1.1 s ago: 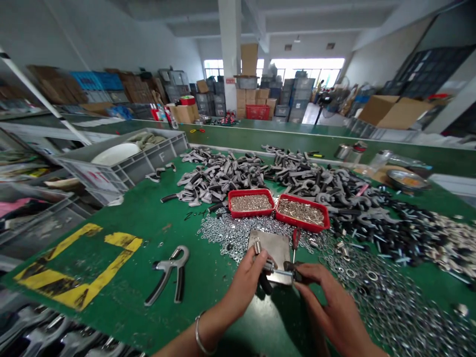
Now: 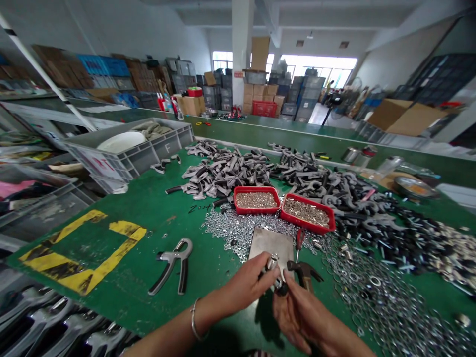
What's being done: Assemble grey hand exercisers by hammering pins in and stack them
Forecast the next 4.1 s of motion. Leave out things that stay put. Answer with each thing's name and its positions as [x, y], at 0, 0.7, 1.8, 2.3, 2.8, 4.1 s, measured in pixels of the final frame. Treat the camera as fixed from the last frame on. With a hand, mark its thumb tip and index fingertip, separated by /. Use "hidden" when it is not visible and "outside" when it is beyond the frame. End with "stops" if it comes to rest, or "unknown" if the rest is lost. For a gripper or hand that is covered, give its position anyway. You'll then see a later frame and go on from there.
claw hammer with wooden handle: [307, 282] [307, 282] [318, 286] [315, 286] [313, 286] [318, 266]
grey and black exerciser handle with spring: [275, 275] [275, 281] [282, 268] [272, 258] [272, 258] [278, 260]
left hand: [277, 269]/[275, 273] [278, 276]/[279, 276] [284, 265]/[286, 264] [303, 215]/[302, 214] [306, 217]/[304, 209] [284, 276]/[280, 234]
right hand: [285, 276]/[276, 313] [282, 281]/[274, 310] [298, 284]/[286, 303] unknown

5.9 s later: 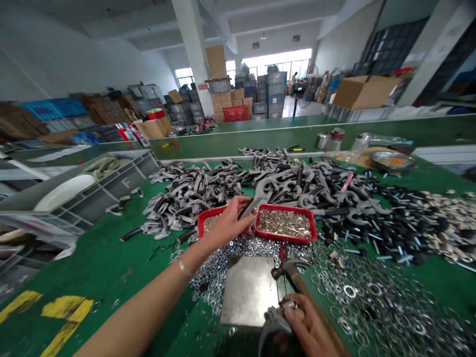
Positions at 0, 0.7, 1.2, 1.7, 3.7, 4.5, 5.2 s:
claw hammer with wooden handle: [300, 286] [300, 286] [300, 286] [300, 286] [300, 286] [268, 302] [298, 309]
grey and black exerciser handle with spring: hidden outside outside outside [243, 303] [233, 313] [235, 315]
grey hook-shaped exerciser handle: [257, 199] outside outside outside [237, 280] [232, 285] [241, 283]
left hand: [255, 216]/[256, 203] [222, 353]/[242, 355] outside/[244, 355] outside/[256, 348] [278, 223]/[276, 218] [258, 222]/[261, 217] [239, 288]/[238, 290]

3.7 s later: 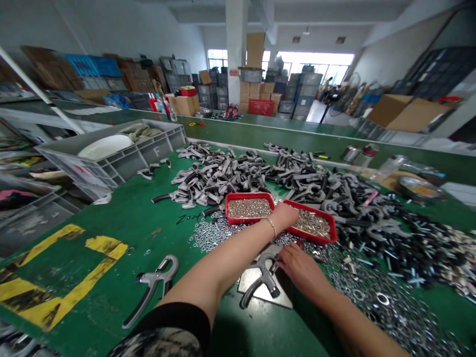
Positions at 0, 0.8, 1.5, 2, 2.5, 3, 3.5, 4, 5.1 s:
claw hammer with wooden handle: [306, 296] [294, 283] [320, 295] [325, 300] [330, 308] [333, 312] [325, 315] stops
red-handled screwdriver: [300, 244] [300, 244] [300, 244] [300, 244] [300, 244] [300, 244] [298, 251] [319, 239] [279, 253]
grey hook-shaped exerciser handle: [265, 258] [259, 260] [268, 261] [273, 263] [267, 265] [273, 267] [283, 291] [279, 289] [278, 294]
left hand: [300, 221]/[299, 215] [286, 214]/[289, 210] [264, 265]/[262, 267] [268, 262]/[263, 264] [265, 289]/[262, 249] [267, 281]/[262, 246] [268, 295]/[265, 264] [269, 290]/[265, 264] [268, 288]/[267, 266]
right hand: [280, 259]/[279, 262] [299, 297]/[297, 299] [321, 307]/[317, 314] [316, 302]/[310, 318] [316, 311]/[306, 303] [330, 304]/[328, 320] [298, 254]/[304, 254] [317, 242]/[314, 242] [270, 255]/[275, 258]

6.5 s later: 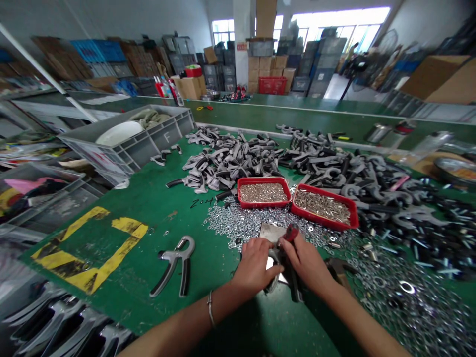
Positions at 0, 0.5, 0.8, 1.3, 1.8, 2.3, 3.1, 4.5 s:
red-handled screwdriver: [290, 236] [331, 219] [329, 232] [314, 247] stops
left hand: [281, 269]/[275, 251] [282, 268]/[275, 251] [280, 261]/[278, 247] [256, 193]/[255, 191] [253, 191]/[254, 192] [253, 190]/[255, 191] [271, 249]/[270, 251] [259, 195]/[257, 190]
right hand: [283, 243]/[283, 245] [324, 223]/[304, 229] [323, 235]/[327, 239] [267, 194]/[269, 194] [269, 188]/[271, 189] [295, 255]/[296, 260] [291, 263]/[282, 260] [333, 299]/[327, 295]

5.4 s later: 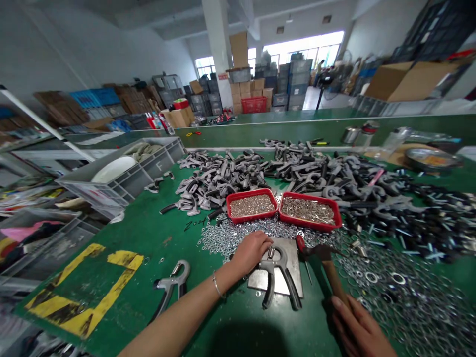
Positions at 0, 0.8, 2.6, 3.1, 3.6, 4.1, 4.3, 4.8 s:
claw hammer with wooden handle: [334, 282] [327, 274] hidden [335, 347] stops
grey and black exerciser handle with spring: [269, 276] [269, 276] [165, 287] stops
grey hook-shaped exerciser handle: [288, 276] [288, 278] [181, 285] stops
short grey and black exerciser handle: hidden hidden hidden [184, 199] [225, 271] [229, 267] [209, 268] [231, 331]
shiny metal spring: hidden hidden hidden hidden hidden [276, 308] [270, 321] [262, 346]
left hand: [270, 244]/[273, 246] [273, 249]/[272, 245] [187, 213]/[197, 211] [188, 196]/[188, 194] [218, 275]/[225, 270] [218, 265]/[225, 261] [217, 274]/[221, 268] [261, 351]/[263, 337]
right hand: [332, 298]/[328, 302] [325, 290]/[320, 291] unknown

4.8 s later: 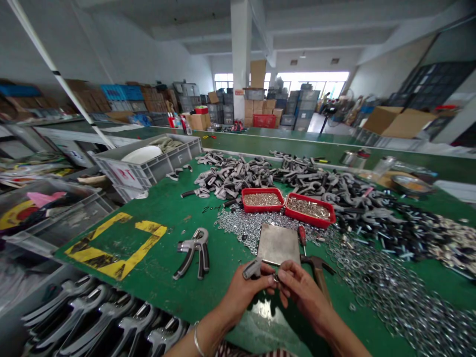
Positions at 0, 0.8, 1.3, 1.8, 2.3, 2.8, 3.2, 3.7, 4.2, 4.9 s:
short grey and black exerciser handle: [254, 270] [271, 267] [286, 314] [273, 271] [282, 267] [293, 262] [295, 269] [288, 256] [289, 257] [281, 262]
shiny metal spring: [277, 279] [300, 272] [295, 296] [277, 249] [280, 246] [290, 249] [292, 253] [284, 243] [283, 236] [275, 240]
left hand: [277, 279]/[277, 276] [274, 275]/[273, 260] [298, 326]/[299, 307] [284, 254]/[281, 260] [289, 249]/[289, 259] [304, 253]/[302, 260] [300, 258]/[294, 253] [293, 246]/[290, 252] [297, 239]/[294, 249] [284, 242]/[285, 251]
right hand: [281, 271]/[281, 276] [299, 271]/[297, 268] [296, 283]/[293, 288] [349, 272]/[347, 278] [355, 256]/[351, 257] [338, 269]/[330, 267] [308, 267]/[303, 271] [329, 265]/[319, 256] [373, 241]/[376, 238] unknown

